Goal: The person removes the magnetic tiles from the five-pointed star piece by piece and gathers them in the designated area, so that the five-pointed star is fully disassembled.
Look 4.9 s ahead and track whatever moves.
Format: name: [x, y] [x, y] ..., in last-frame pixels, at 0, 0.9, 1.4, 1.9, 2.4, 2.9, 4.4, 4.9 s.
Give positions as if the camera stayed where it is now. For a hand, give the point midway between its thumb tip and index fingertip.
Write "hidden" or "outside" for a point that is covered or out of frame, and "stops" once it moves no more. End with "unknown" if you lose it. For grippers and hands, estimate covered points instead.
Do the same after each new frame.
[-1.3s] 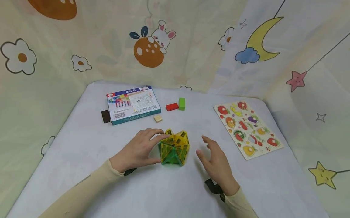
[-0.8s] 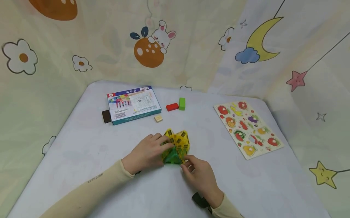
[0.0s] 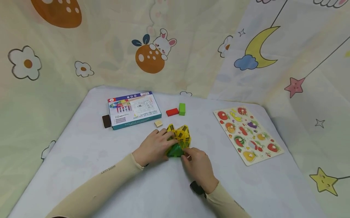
magnetic tile star assembly: [178, 140] [179, 134] [180, 134] [180, 133] [180, 134] [180, 133] stops
green triangular tile: [176, 150] [176, 144] [176, 144] [176, 144] [177, 144] [179, 143] [160, 172] [160, 172]
left hand: [174, 151] [175, 145] [176, 143] [176, 143] [176, 143] [176, 142] [177, 139] [177, 139]
right hand: [183, 155] [183, 148] [183, 148] [183, 147] [184, 148] [185, 152] [177, 146] [182, 145]

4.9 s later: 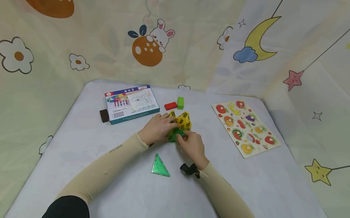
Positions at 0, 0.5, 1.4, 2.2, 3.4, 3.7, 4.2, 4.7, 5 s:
green triangular tile: [177, 135] [178, 135] [201, 154] hidden [206, 150] stops
lime green triangular tile: hidden hidden [177, 137] [177, 137] [174, 136] [174, 136] [174, 141] [183, 161] [184, 170]
right hand: [181, 140] [179, 135] [204, 153] [196, 144] [178, 134] [179, 134] [179, 143] [183, 157] [185, 165]

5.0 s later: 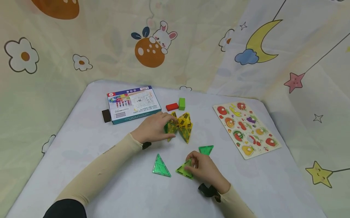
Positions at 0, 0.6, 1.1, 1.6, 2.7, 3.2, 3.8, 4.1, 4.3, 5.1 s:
left hand: [176, 129] [171, 115] [173, 121] [173, 121] [175, 130] [174, 132] [182, 135] stops
right hand: [186, 166] [185, 154] [173, 142] [174, 140] [186, 140] [188, 139] [188, 139] [188, 139] [188, 139] [203, 137]

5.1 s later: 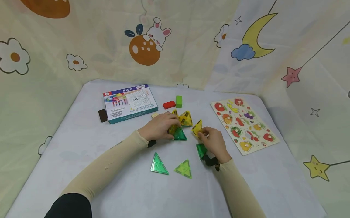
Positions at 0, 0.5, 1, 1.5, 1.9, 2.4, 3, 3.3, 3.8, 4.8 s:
right hand: [200, 134] [209, 133] [189, 131] [182, 134] [182, 134] [181, 135] [185, 137] stops

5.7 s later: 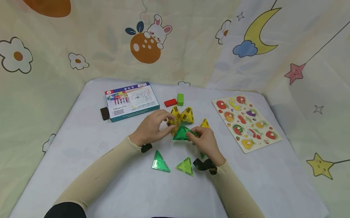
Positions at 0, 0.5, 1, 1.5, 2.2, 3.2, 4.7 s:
magnetic tile star assembly: [179, 119] [179, 119] [179, 119] [179, 119] [179, 119] [179, 119] [176, 125]
green triangular tile: [180, 134] [171, 139] [168, 142] [155, 140] [138, 146] [137, 152] [137, 152]
green triangular tile: [189, 131] [179, 135] [179, 138] [195, 140] [225, 162] [230, 161] [230, 161]
left hand: [176, 125] [174, 134] [171, 138] [158, 137] [149, 136] [173, 114] [171, 129]
right hand: [188, 136] [180, 140] [184, 138] [203, 141] [231, 160] [182, 135] [186, 138]

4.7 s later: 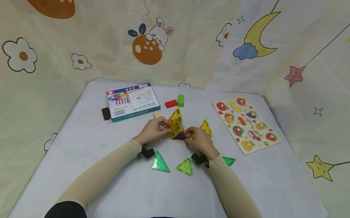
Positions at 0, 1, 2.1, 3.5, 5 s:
yellow triangular tile: hidden hidden [186, 132] [191, 124] [190, 122]
left hand: [171, 130] [180, 132] [180, 133] [179, 132] [175, 130]
right hand: [186, 138] [185, 134] [183, 131] [195, 119] [186, 136]

